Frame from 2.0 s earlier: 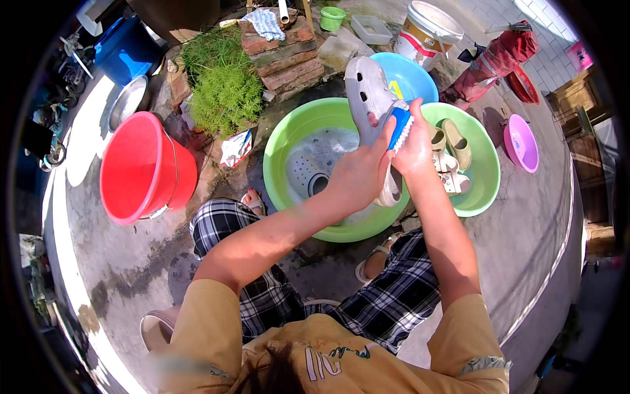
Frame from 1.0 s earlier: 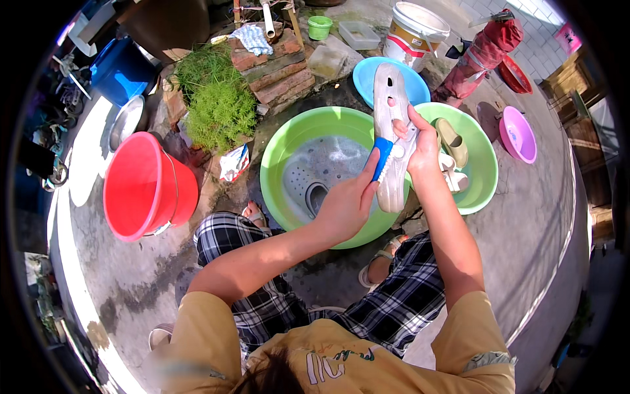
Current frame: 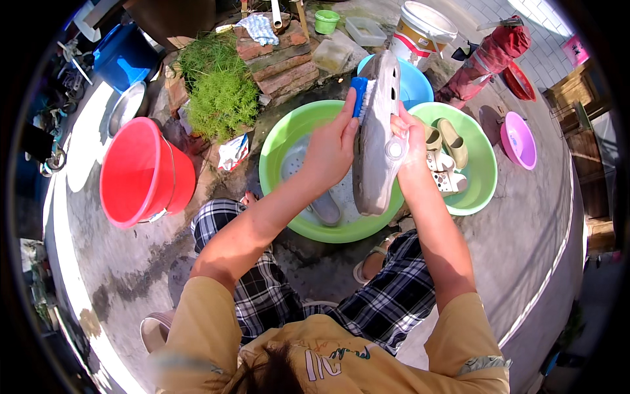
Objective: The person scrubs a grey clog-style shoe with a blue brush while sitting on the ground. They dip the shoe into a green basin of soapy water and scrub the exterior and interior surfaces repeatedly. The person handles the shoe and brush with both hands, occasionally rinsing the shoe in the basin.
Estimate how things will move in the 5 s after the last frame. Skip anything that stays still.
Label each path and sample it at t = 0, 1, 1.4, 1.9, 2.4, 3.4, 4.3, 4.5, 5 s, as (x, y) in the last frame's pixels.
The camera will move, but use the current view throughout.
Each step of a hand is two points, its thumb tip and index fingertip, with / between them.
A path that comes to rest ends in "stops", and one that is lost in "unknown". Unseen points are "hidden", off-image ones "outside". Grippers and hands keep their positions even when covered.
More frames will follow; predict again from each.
grey clog shoe: (378, 133) (382, 132) (376, 136) (376, 128) (403, 118) (389, 115) (374, 136) (370, 167) (359, 171)
blue scrub brush with red handle: (359, 101) (368, 123) (361, 121) (326, 72) (387, 121) (375, 141) (360, 130) (369, 132) (355, 113)
left hand: (361, 133)/(357, 97) (361, 139)/(360, 102) (353, 136)/(350, 104) (331, 95)/(320, 68) (378, 154)/(380, 117) (370, 161)/(374, 126) (347, 144)/(359, 119) (355, 146)/(368, 123) (348, 129)/(346, 100)
right hand: (406, 99)/(403, 107) (395, 104)/(379, 105) (380, 109)/(372, 109) (377, 110)/(376, 105) (430, 97)/(414, 93) (433, 90)/(390, 76) (360, 163)/(354, 148) (356, 190)/(346, 184) (349, 211)/(339, 202)

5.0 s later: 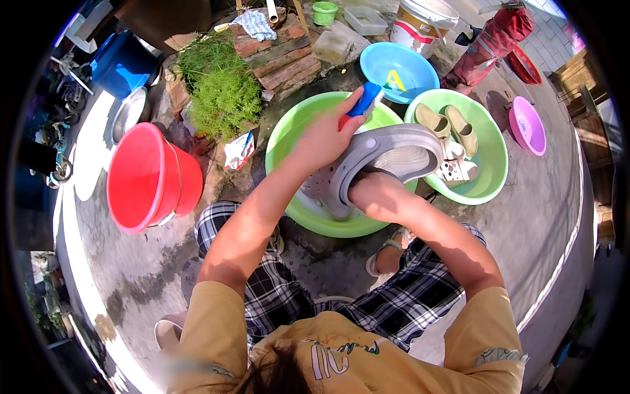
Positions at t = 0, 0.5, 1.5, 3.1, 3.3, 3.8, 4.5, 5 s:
grey clog shoe: (369, 163) (378, 132) (394, 125) (370, 150) (389, 132) (379, 158) (401, 133) (412, 99)
blue scrub brush with red handle: (361, 103) (341, 106) (379, 118) (356, 75) (389, 130) (378, 74) (410, 88) (429, 142)
left hand: (355, 120)/(350, 90) (345, 155)/(343, 99) (374, 143)/(368, 106) (367, 109)/(355, 78) (384, 153)/(380, 118) (382, 104)/(373, 73) (401, 114)/(394, 80) (409, 169)/(421, 136)
right hand: (360, 204)/(350, 195) (382, 155)/(373, 133) (407, 84)/(398, 98) (392, 95)/(381, 101) (417, 92)/(397, 100) (407, 95)/(388, 100) (431, 82)/(402, 95) (460, 74)/(437, 92)

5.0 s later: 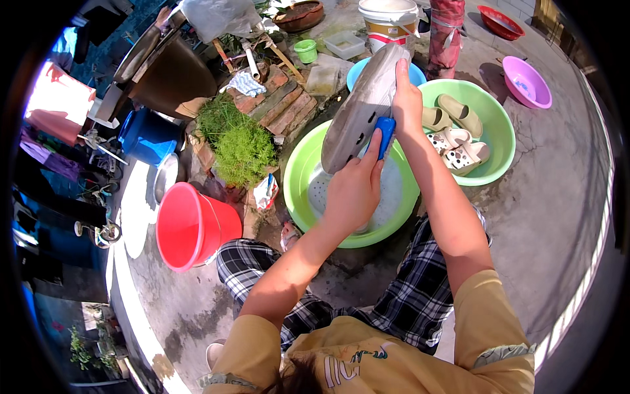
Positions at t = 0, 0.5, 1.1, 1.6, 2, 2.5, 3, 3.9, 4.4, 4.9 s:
grey clog shoe: (364, 108) (366, 131) (371, 149) (359, 142) (362, 161) (365, 159) (352, 163) (345, 165) (339, 123) (368, 107)
blue scrub brush with red handle: (383, 139) (356, 96) (354, 182) (340, 167) (345, 139) (350, 162) (321, 136) (305, 104) (272, 98) (305, 116)
left hand: (374, 169)/(374, 136) (354, 134)/(350, 101) (346, 190)/(342, 161) (336, 187)/(332, 158) (346, 165)/(339, 136) (346, 168)/(336, 140) (330, 157)/(317, 131) (310, 126)/(298, 103) (299, 125)/(258, 96) (340, 139)/(293, 117)
right hand: (395, 66)/(385, 92) (371, 76)/(368, 98) (380, 84)/(372, 96) (371, 88)/(367, 98) (357, 103)/(351, 116) (357, 103)/(350, 118) (342, 113)/(340, 128) (331, 119)/(331, 128) (314, 162)/(309, 139) (355, 115)/(345, 117)

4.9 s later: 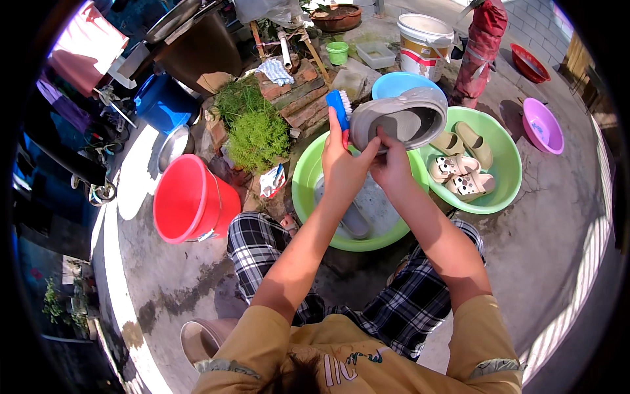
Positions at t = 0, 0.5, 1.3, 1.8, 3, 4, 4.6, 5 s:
grey clog shoe: (399, 118) (395, 121) (391, 111) (391, 106) (379, 112) (352, 120) (395, 96) (401, 111)
blue scrub brush with red handle: (340, 112) (341, 102) (353, 125) (372, 149) (382, 161) (311, 82) (360, 117) (363, 109)
left hand: (368, 142)/(327, 111) (360, 129)/(340, 103) (363, 155)/(352, 132) (373, 165)/(365, 138) (377, 178)/(374, 147) (329, 103)/(319, 83) (358, 142)/(349, 110) (371, 155)/(364, 124)
right hand: (384, 123)/(373, 123) (379, 126)/(367, 120) (387, 143)/(378, 137) (387, 140)/(376, 135) (381, 136)/(370, 135) (373, 150)/(367, 149) (389, 129)/(376, 132) (384, 132)/(372, 122)

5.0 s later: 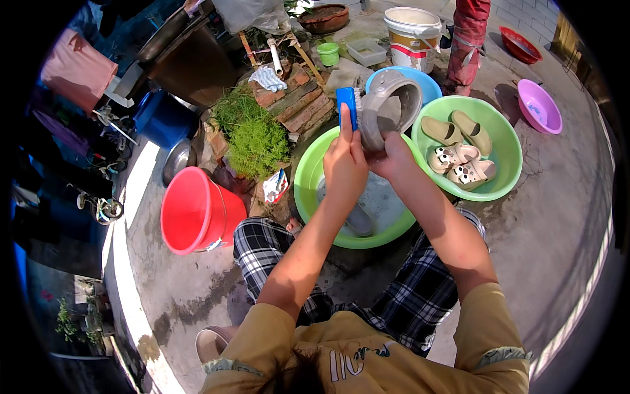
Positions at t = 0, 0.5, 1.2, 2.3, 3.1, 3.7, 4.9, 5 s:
grey clog shoe: (388, 106) (386, 119) (382, 111) (380, 154) (384, 186) (373, 181) (366, 168) (360, 172)
blue scrub brush with red handle: (348, 110) (372, 164) (362, 141) (317, 128) (344, 158) (325, 146) (334, 148) (325, 137)
left hand: (360, 154)/(349, 124) (372, 175)/(365, 146) (364, 151)/(349, 125) (327, 138)/(326, 137) (341, 167)/(336, 149) (328, 158)/(324, 143) (332, 165)/(329, 148) (326, 152)/(329, 138)
right hand: (373, 129)/(361, 121) (376, 134)/(368, 131) (372, 130)/(359, 124) (359, 169)/(364, 150) (351, 174)/(357, 155) (348, 185)/(352, 162) (350, 162)/(349, 136) (346, 170)/(343, 140)

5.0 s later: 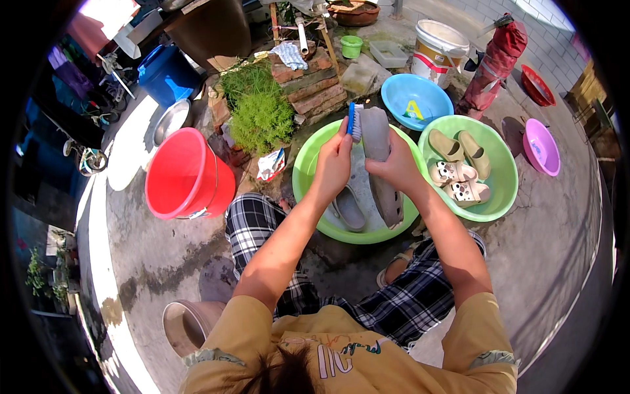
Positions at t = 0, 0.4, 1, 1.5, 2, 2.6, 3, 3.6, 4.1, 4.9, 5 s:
grey clog shoe: (382, 165) (378, 137) (399, 183) (381, 192) (385, 173) (384, 148) (379, 141) (382, 148) (382, 150) (387, 145) (388, 145)
blue scrub brush with red handle: (353, 123) (349, 113) (376, 179) (367, 221) (370, 134) (373, 116) (336, 104) (350, 112) (332, 112) (331, 95) (324, 93)
left hand: (352, 138)/(356, 125) (352, 119)/(353, 130) (374, 206)/(368, 177) (359, 231)/(361, 209) (362, 158)/(365, 135) (361, 130)/(363, 109) (347, 122)/(344, 106) (346, 131)/(342, 109) (345, 147)/(342, 133) (333, 109)/(330, 105) (329, 107)/(325, 98)
right hand: (370, 160)/(371, 131) (377, 172)/(368, 148) (381, 197)/(374, 193) (371, 215)/(364, 209) (382, 202)/(379, 195) (427, 163)/(423, 140) (422, 161)/(418, 137) (422, 166)/(417, 140) (433, 158)/(436, 148) (401, 136)/(394, 132) (405, 134)/(397, 131)

